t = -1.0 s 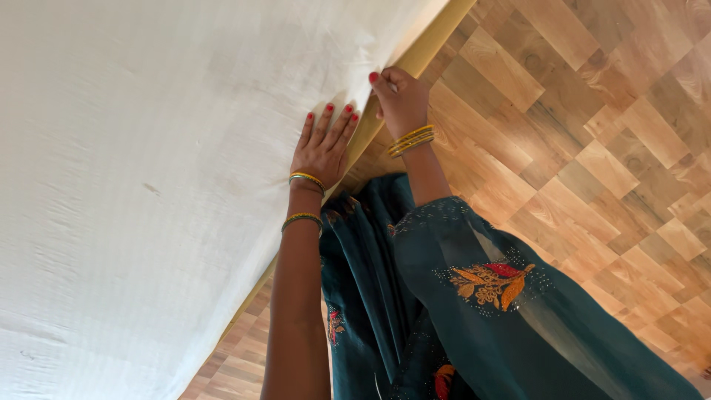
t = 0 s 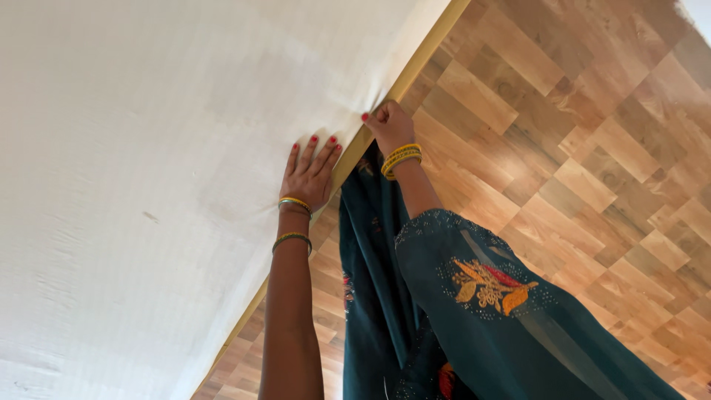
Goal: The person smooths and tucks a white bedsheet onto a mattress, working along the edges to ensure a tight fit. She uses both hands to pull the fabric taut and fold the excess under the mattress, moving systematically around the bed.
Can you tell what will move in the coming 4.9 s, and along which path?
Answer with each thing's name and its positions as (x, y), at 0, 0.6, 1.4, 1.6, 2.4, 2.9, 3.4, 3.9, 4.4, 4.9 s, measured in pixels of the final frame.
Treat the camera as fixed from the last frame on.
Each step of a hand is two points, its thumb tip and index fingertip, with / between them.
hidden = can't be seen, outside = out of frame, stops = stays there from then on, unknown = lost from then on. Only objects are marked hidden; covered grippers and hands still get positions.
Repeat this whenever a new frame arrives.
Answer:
white bedsheet: (167, 161) (163, 112) (176, 87) (176, 79) (169, 42) (171, 27) outside outside outside outside
left hand: (328, 171)/(338, 146) (350, 119)/(355, 109) (375, 101)/(392, 59) (378, 99)/(394, 57) (375, 103)/(390, 61) (375, 104)/(391, 66) (414, 22)/outside (436, 2)/outside (435, 4)/outside outside
right hand: (364, 115)/(381, 123) (382, 49)/(394, 83) (402, 54)/(415, 52) (416, 37)/(422, 38) (435, 2)/(432, 4) (438, 4)/(433, 9) (434, 17)/(431, 19) outside outside outside

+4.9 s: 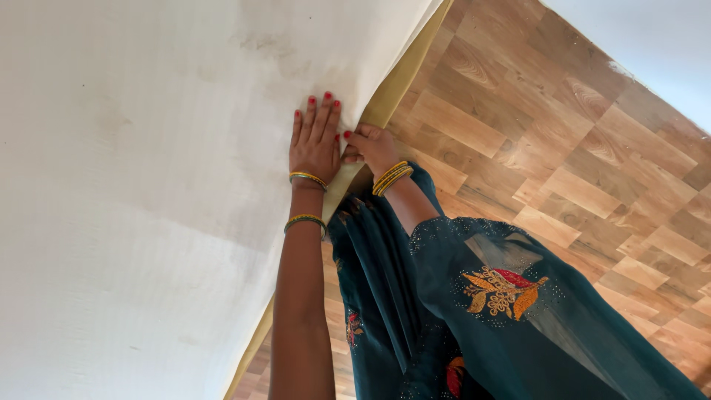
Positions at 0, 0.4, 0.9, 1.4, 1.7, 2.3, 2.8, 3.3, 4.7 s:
white bedsheet: (164, 178) (157, 164) (155, 149) (154, 143) (147, 129) (157, 66) (173, 43) (188, 29) (231, 59)
left hand: (336, 136)/(336, 101) (338, 137)/(344, 103) (341, 135)/(355, 106) (341, 136)/(355, 107) (343, 139)/(354, 111) (384, 58)/(394, 14) (424, 19)/(410, 13) (412, 15)/outside (439, 8)/outside
right hand: (349, 132)/(346, 136) (370, 56)/(370, 93) (384, 40)/(378, 36) (382, 41)/(375, 42) (380, 43)/(376, 45) outside outside outside outside

